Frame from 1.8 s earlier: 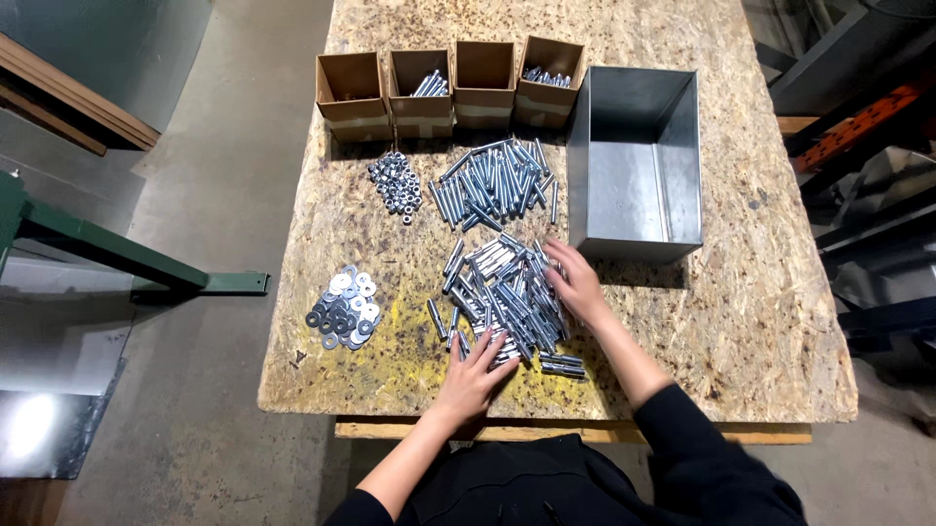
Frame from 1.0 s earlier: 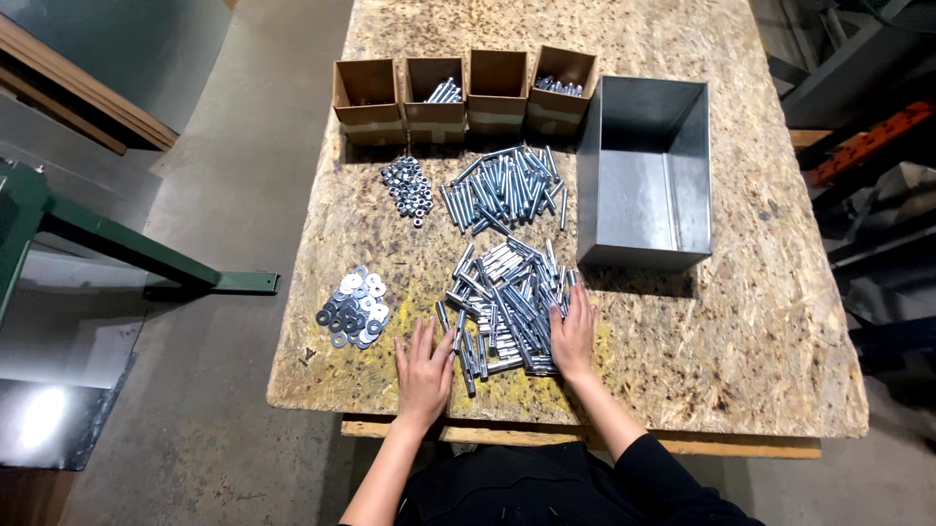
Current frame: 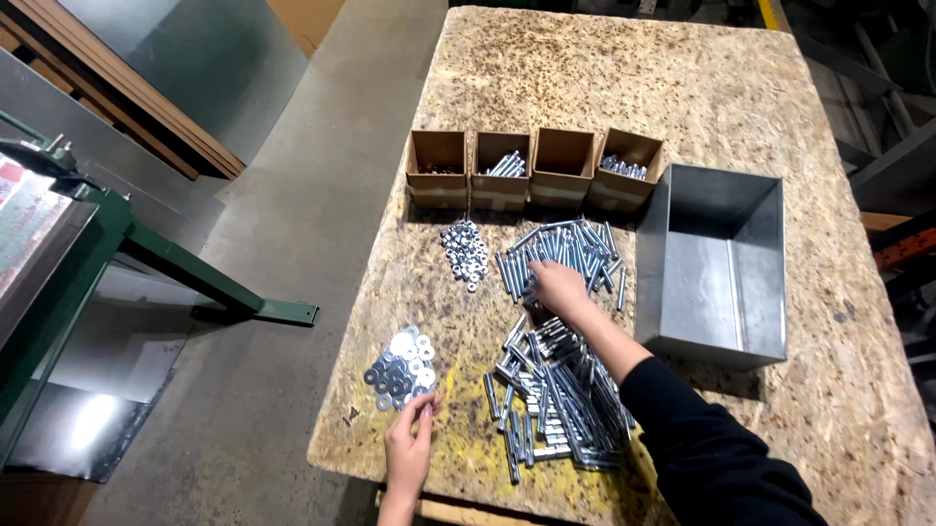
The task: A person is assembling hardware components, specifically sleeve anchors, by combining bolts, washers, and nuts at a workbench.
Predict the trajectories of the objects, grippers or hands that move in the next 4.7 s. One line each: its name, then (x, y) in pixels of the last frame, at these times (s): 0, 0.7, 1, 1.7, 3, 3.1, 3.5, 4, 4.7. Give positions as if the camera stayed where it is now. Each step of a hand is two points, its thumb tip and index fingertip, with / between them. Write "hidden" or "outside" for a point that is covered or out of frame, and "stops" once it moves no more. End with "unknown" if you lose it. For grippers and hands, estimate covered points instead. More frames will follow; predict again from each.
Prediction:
threaded steel bolt: (537, 272) (590, 274) (625, 327) (613, 373) (546, 394) (555, 391) (556, 387) (549, 377) (519, 372)
metal anchor sleeve: hidden hidden hidden (517, 330) (533, 389) (550, 387) (552, 384) (544, 373) (521, 372)
flat steel washer: hidden hidden hidden hidden hidden hidden hidden (402, 335) (493, 361)
left hand: (428, 412)/(435, 397) (470, 373)/(476, 361) (500, 364)/(503, 345) (519, 352)/(522, 349) (532, 390)/(529, 376) (487, 364)/(485, 358) (409, 345)/(396, 334) (406, 336)/(405, 336) (493, 367)/(499, 354)
right hand: (527, 289)/(528, 268) (582, 283)/(582, 289) (648, 344)/(648, 339) (626, 400)/(622, 384) (559, 401)/(546, 388) (567, 398)/(555, 388) (573, 391)/(559, 383) (568, 380)/(556, 375) (550, 378)/(529, 373)

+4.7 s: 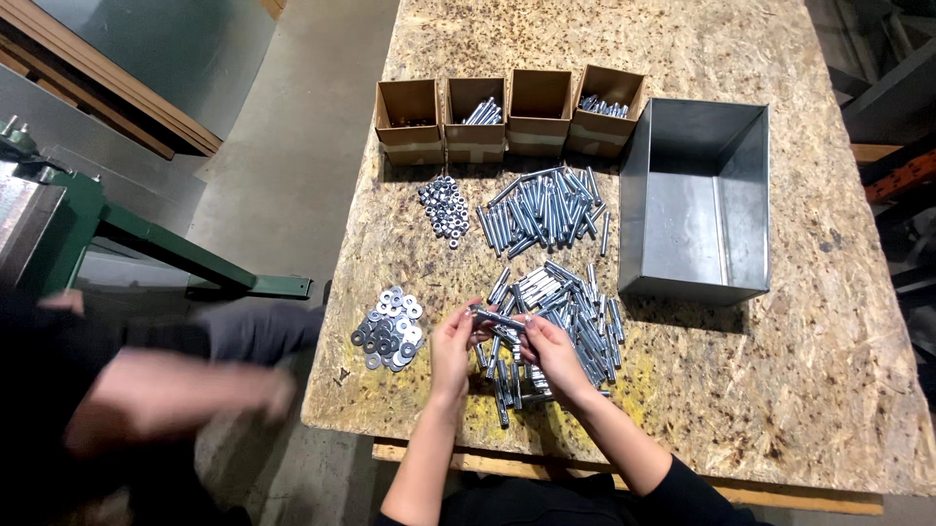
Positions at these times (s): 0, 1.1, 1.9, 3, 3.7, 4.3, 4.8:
threaded steel bolt: (500, 320) (515, 298) (559, 312) (542, 336) (535, 337) (538, 340) (562, 348)
metal anchor sleeve: (502, 320) (516, 298) (556, 310) (542, 336) (536, 337) (539, 340) (563, 348)
flat steel washer: (472, 311) (499, 292) (542, 305) (514, 332) (508, 330) (513, 334) (537, 339)
small hex nut: hidden hidden (452, 245) (510, 332) (506, 333) (512, 336) (539, 340)
left hand: (472, 316)/(479, 304) (499, 310)/(493, 276) (462, 251)/(458, 256) (513, 335)/(515, 339) (503, 329)/(511, 319) (514, 335)/(517, 351) (534, 339)/(527, 357)
right hand: (531, 325)/(511, 321) (532, 310)/(518, 300) (571, 323)/(560, 310) (563, 341)/(551, 332) (560, 343)/(546, 335) (562, 346)/(547, 336) (578, 346)/(569, 354)

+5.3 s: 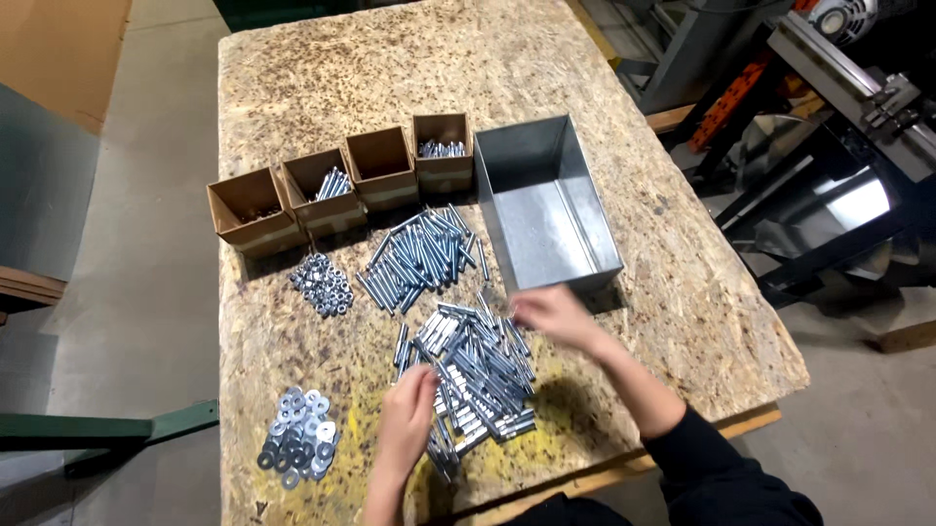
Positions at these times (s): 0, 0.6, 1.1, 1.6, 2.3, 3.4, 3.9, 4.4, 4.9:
threaded steel bolt: (515, 311) (517, 203) stops
metal anchor sleeve: (516, 311) (517, 204) stops
flat steel washer: (484, 272) (513, 194) (509, 191) stops
small hex nut: (481, 270) (511, 190) (508, 188) stops
threaded steel bolt: hidden hidden hidden (442, 254) (460, 287) (464, 392) (463, 395) (441, 423) (465, 394)
metal anchor sleeve: hidden hidden hidden hidden hidden (402, 403) (425, 416) (432, 430) (459, 395)
left hand: (438, 381)/(448, 383) (365, 430)/(376, 437) (377, 425)/(388, 426) (351, 461)/(364, 466) (331, 446)/(325, 437) (412, 428)/(416, 415) (409, 432)/(416, 416) (446, 428)/(428, 418) (325, 417)/(314, 405)
right hand: (510, 320)/(500, 315) (522, 207)/(523, 205) (497, 192)/(496, 179) (431, 257)/(446, 246) (465, 305)/(463, 304) (476, 395)/(466, 393) (476, 393)/(467, 394) (453, 413)/(436, 418) (477, 392)/(469, 391)

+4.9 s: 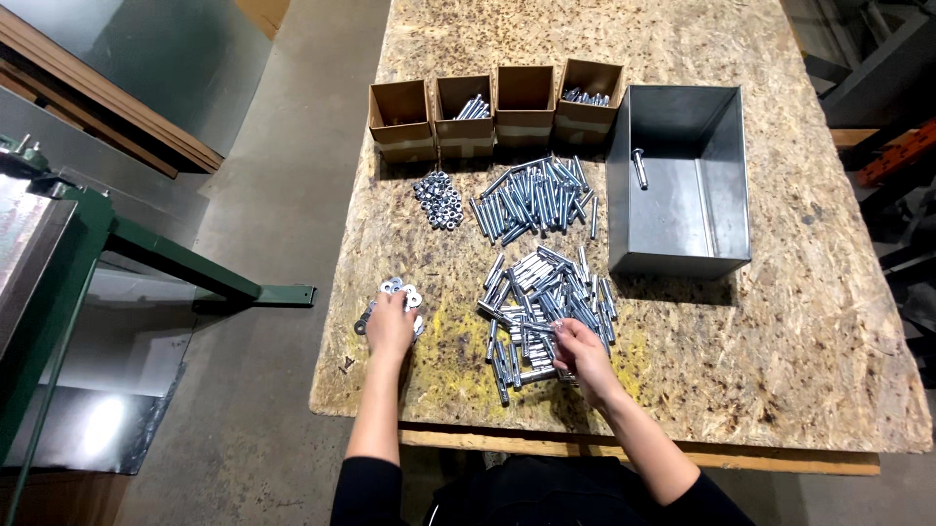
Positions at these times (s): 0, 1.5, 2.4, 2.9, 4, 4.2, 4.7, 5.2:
threaded steel bolt: (546, 329) (517, 281) (554, 274) (522, 289) (533, 313) (535, 314) (556, 316) (571, 322)
metal anchor sleeve: (540, 327) (516, 281) (550, 273) (519, 289) (533, 313) (535, 314) (556, 316) (569, 322)
flat steel washer: (395, 297) (499, 272) (537, 267) (502, 287) (511, 311) (513, 312) (532, 311) (547, 318)
small hex nut: hidden hidden (452, 213) (488, 289) (506, 310) (509, 312) (526, 310) (540, 315)
left hand: (413, 312)/(406, 299) (499, 290)/(501, 268) (454, 217)/(451, 219) (492, 292)/(491, 277) (507, 312)/(507, 291) (525, 325)/(535, 329) (526, 308)/(532, 300) (547, 314)/(539, 338)
right hand: (558, 330)/(550, 327) (531, 286)/(524, 281) (570, 280)/(559, 277) (541, 291)/(533, 290) (553, 316)/(547, 309) (555, 316)/(549, 310) (580, 319)/(574, 311) (589, 325)/(580, 314)

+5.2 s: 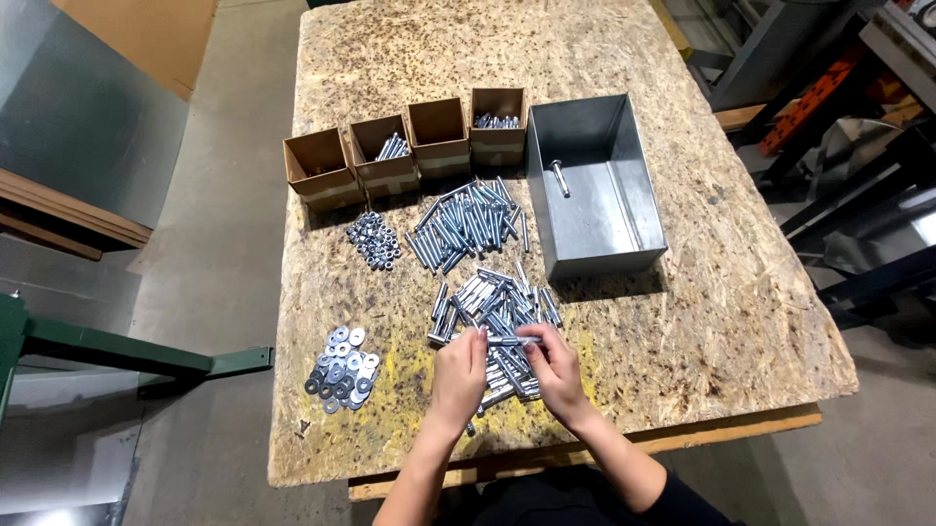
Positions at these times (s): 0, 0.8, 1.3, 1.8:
threaded steel bolt: (510, 340) (537, 315) (586, 201) (580, 191)
metal anchor sleeve: (509, 340) (538, 317) (587, 202) (581, 194)
flat steel washer: (487, 340) (526, 308) (586, 187) (578, 182)
small hex nut: (481, 339) (522, 306) (586, 183) (577, 177)
left hand: (486, 337)/(485, 362) (505, 322)/(507, 332) (475, 311)/(479, 321) (454, 315)/(462, 320)
right hand: (527, 340)/(517, 330) (541, 331)/(531, 320) (580, 209)/(586, 213) (574, 203)/(586, 200)

